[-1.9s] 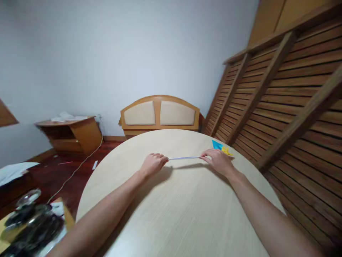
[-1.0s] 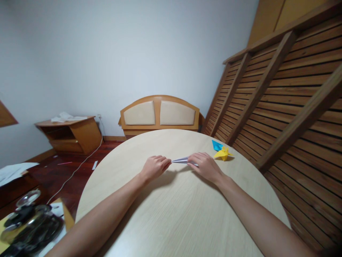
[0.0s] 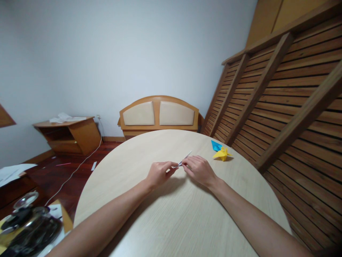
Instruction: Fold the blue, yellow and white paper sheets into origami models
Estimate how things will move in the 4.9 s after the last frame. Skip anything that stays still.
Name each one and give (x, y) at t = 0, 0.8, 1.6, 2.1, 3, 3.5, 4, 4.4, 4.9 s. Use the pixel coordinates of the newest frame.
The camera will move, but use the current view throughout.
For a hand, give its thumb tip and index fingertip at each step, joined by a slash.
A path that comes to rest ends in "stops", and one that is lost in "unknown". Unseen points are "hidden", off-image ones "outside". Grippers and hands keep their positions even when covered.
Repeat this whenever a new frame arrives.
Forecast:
white origami paper: (182, 162) (174, 157) (178, 164) (182, 154) (202, 149) (203, 149) stops
left hand: (177, 168)/(178, 167) (175, 173)/(180, 169) (170, 170)/(173, 168) (168, 168)/(168, 168) (168, 168)/(168, 167) (171, 169)/(169, 167) (175, 178)/(177, 167) stops
right hand: (184, 165)/(182, 165) (181, 169)/(176, 168) (182, 172)/(179, 170) (184, 172)/(183, 171) (195, 163)/(200, 161) (193, 165)/(195, 158) (182, 175)/(180, 164) unknown

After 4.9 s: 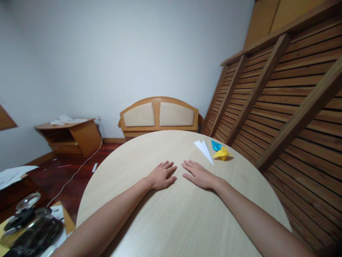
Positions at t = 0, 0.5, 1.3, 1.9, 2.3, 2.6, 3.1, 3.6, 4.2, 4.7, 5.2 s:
white origami paper: (205, 151) (204, 149) (173, 163) (175, 165) (177, 164) (177, 164) (180, 160) (182, 155) (182, 156) (181, 156) (180, 157)
right hand: (183, 175)/(181, 165) (195, 163)/(201, 155) (184, 172)/(179, 173) (188, 167)/(183, 166) (188, 166)/(188, 167) (188, 166)/(189, 167) (194, 157)/(193, 158) (199, 151)/(198, 152) (201, 152)/(200, 152) (198, 152)/(197, 153) (197, 154)/(199, 154)

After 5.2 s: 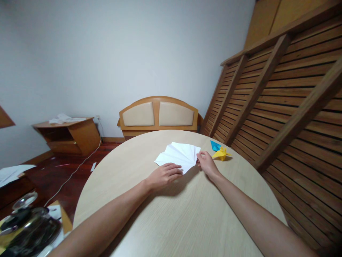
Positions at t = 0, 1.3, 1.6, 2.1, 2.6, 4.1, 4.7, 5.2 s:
white origami paper: (178, 157) (174, 161) (175, 164) (176, 160) (179, 183) (175, 178) (164, 167) (155, 164)
yellow origami crane: (221, 154) (221, 154) (221, 154) (221, 154) (221, 154) (221, 154) (219, 154) (183, 155)
left hand: (178, 177)/(185, 178) (174, 174)/(182, 166) (171, 171)/(180, 166) (165, 155)/(172, 155) (162, 159)/(165, 162) (157, 154)/(158, 153) (169, 172)/(168, 162) (180, 171)/(174, 153)
right hand: (196, 154)/(198, 154) (191, 162)/(182, 162) (190, 163)/(181, 162) (196, 153)/(192, 150) (198, 161)/(195, 163) (189, 160)/(190, 166) (218, 154)/(219, 148) (191, 155)/(186, 150)

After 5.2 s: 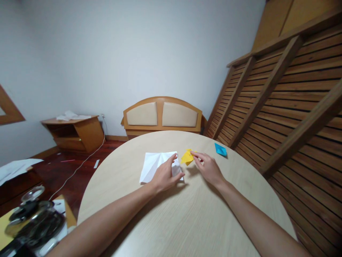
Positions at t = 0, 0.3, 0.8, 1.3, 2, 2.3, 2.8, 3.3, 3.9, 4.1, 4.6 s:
yellow origami crane: (188, 158) (178, 166) (182, 174) (182, 172) (181, 168) (182, 169) (182, 168) (182, 170) (182, 163) (183, 164) (179, 161)
left hand: (183, 174)/(177, 154) (180, 172)/(179, 160) (179, 172)/(183, 167) (179, 170)/(181, 170) (177, 165)/(178, 165) (178, 165)/(178, 165) (177, 167)/(179, 165) (184, 178)/(183, 166) (182, 170)/(175, 160) (183, 171)/(178, 162) (182, 167)/(181, 159)
right hand: (195, 157)/(189, 152) (184, 165)/(181, 153) (183, 169)/(180, 165) (188, 169)/(188, 169) (186, 174)/(185, 164) (189, 171)/(185, 165) (191, 170)/(186, 164) (187, 165)/(186, 165) (185, 169)/(183, 162) (187, 165)/(185, 161) (181, 169)/(180, 163)

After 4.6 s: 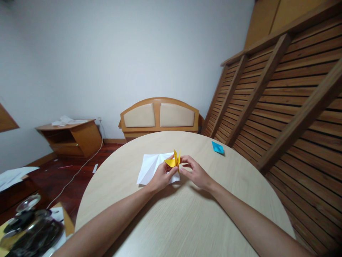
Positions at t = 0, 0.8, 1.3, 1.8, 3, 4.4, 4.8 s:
yellow origami crane: (175, 161) (174, 160) (177, 162) (177, 163) (178, 165) (179, 172) (177, 161)
left hand: (179, 167)/(179, 159) (178, 165)/(175, 164) (177, 165)/(178, 164) (177, 166)/(178, 166) (180, 170)/(178, 165) (175, 166)/(174, 166) (174, 158)/(170, 160)
right hand: (179, 169)/(177, 163) (180, 167)/(177, 163) (179, 168)/(178, 166) (180, 169)/(182, 168) (183, 162)/(181, 164) (180, 167)/(176, 166) (182, 164)/(177, 157)

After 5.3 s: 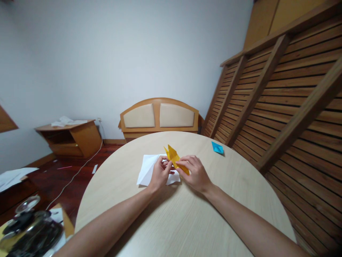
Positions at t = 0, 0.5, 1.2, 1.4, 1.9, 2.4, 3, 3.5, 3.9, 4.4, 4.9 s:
yellow origami crane: (176, 159) (176, 160) (176, 162) (178, 164) (178, 165) (179, 163) (179, 163) (179, 164) (178, 162) (179, 165) (180, 167)
right hand: (178, 169)/(175, 164) (177, 169)/(180, 171) (181, 164)/(181, 160) (185, 161)/(182, 159) (180, 163)/(177, 161) (182, 164)/(179, 154) (184, 162)/(178, 160) (186, 162)/(182, 159) (181, 166)/(179, 162) (179, 169)/(179, 160) (179, 167)/(179, 153)

